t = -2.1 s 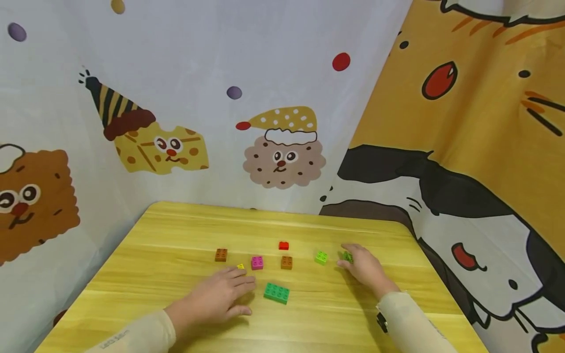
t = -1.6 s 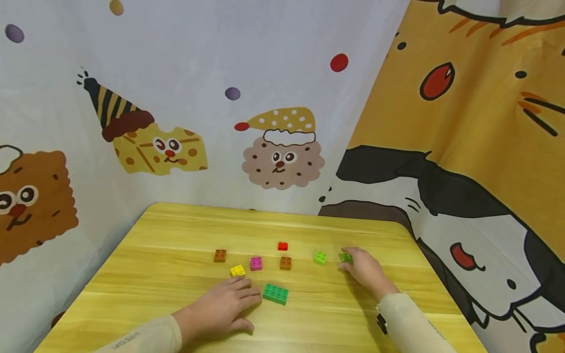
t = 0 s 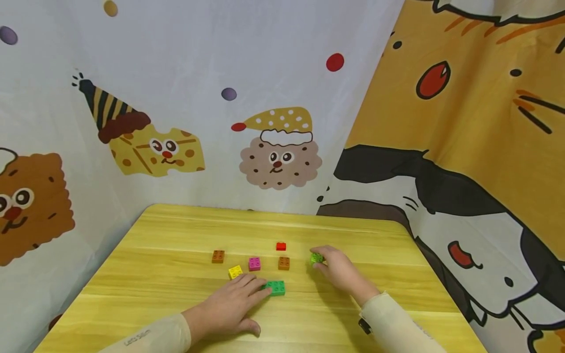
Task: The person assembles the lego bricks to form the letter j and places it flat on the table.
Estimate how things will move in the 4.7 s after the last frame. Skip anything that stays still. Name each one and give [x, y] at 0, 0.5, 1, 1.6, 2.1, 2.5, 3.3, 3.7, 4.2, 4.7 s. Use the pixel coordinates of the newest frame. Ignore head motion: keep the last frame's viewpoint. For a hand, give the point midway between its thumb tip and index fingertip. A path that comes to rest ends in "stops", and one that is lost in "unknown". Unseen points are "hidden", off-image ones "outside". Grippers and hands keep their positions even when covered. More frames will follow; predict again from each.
lime green square brick: [316, 259] [284, 287] [284, 284] stops
left hand: [268, 311] [268, 311] [268, 311] [268, 309] [269, 310] [269, 310] [274, 308] [273, 312] [260, 291] [238, 280]
right hand: [314, 259] [281, 288] [280, 286] stops

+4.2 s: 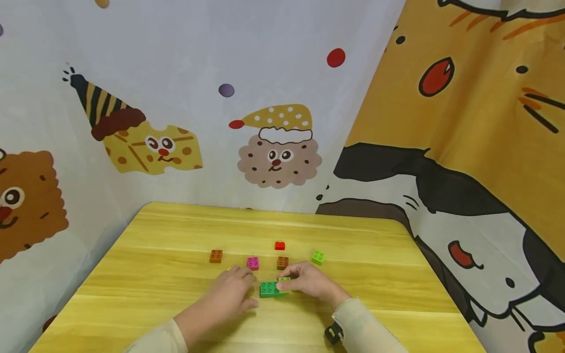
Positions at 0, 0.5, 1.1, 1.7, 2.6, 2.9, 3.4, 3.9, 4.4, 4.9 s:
yellow square brick: [234, 272] [235, 271] [249, 275] [262, 281] stops
left hand: [258, 293] [236, 281] [253, 282] [267, 288] [265, 290] [265, 290] [265, 290] [265, 289] [262, 274] [233, 255]

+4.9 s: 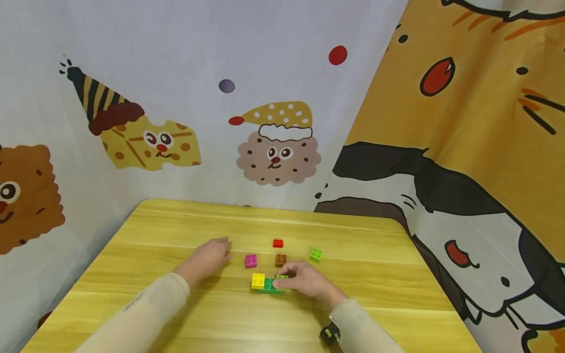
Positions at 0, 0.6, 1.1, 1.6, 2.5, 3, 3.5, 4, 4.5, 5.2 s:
brown square brick: hidden hidden [241, 260] [268, 270] [282, 280] stops
left hand: [231, 252] [224, 266] [246, 261] [274, 272] [288, 282] [288, 286] [287, 285] [283, 282] [265, 286] [265, 289]
right hand: [276, 283] [276, 282] [276, 282] [276, 281] [279, 290] [281, 293] [280, 294] [280, 293] [280, 293] [311, 253]

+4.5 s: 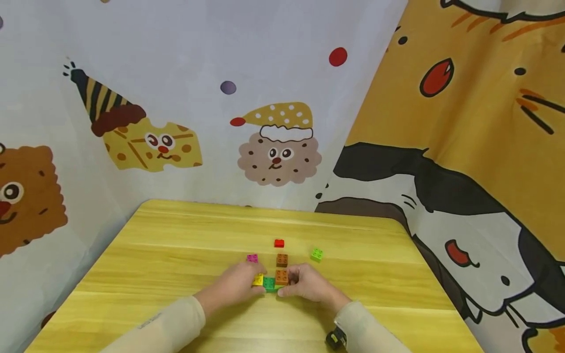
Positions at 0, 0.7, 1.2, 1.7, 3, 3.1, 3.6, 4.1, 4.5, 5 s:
lime green square brick: [317, 255] [317, 254] [316, 256] [295, 259] [283, 269] stops
right hand: [282, 292] [312, 253] [313, 257] [292, 262] [278, 269] stops

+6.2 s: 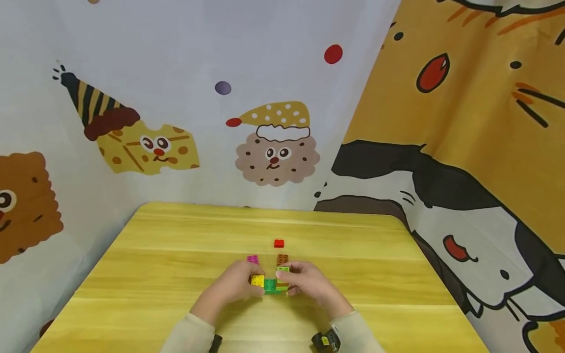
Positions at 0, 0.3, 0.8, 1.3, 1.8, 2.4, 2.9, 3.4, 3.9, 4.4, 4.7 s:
brown square brick: [282, 259] [282, 259] [282, 259] [282, 259] [282, 259] [282, 259] [281, 262] [286, 261] [288, 262] [285, 271] [285, 271]
right hand: [278, 272] [279, 273] [279, 273] [294, 256] [290, 256] [291, 264] [286, 262] [289, 264] [289, 265] [283, 272] [280, 273]

